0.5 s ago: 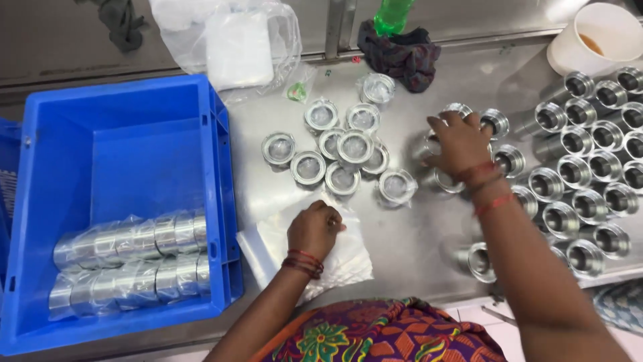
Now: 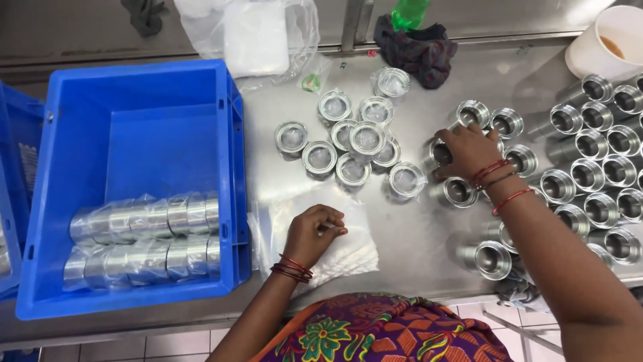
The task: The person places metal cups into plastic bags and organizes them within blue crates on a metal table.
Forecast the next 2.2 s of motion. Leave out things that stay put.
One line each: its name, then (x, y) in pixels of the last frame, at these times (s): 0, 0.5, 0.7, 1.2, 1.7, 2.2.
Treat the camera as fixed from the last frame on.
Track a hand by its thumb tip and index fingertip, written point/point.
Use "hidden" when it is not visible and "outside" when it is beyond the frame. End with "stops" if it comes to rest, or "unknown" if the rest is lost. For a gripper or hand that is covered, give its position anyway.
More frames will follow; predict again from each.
shiny metal cup: (440, 154) (360, 229) (355, 213) (358, 194) (393, 212) (407, 201)
small clear plastic bag: (340, 234) (339, 237) (339, 225) (364, 208) (390, 215) (405, 203)
left hand: (344, 231)/(339, 227) (339, 231)/(336, 225) (339, 221)/(336, 219) (357, 222)/(354, 209) (384, 224)/(380, 205) (359, 192)/(351, 165)
right hand: (438, 182)/(435, 136) (367, 240)/(358, 208) (377, 233)/(364, 201) (355, 207)/(354, 190) (386, 227)/(389, 216) (388, 220)/(420, 170)

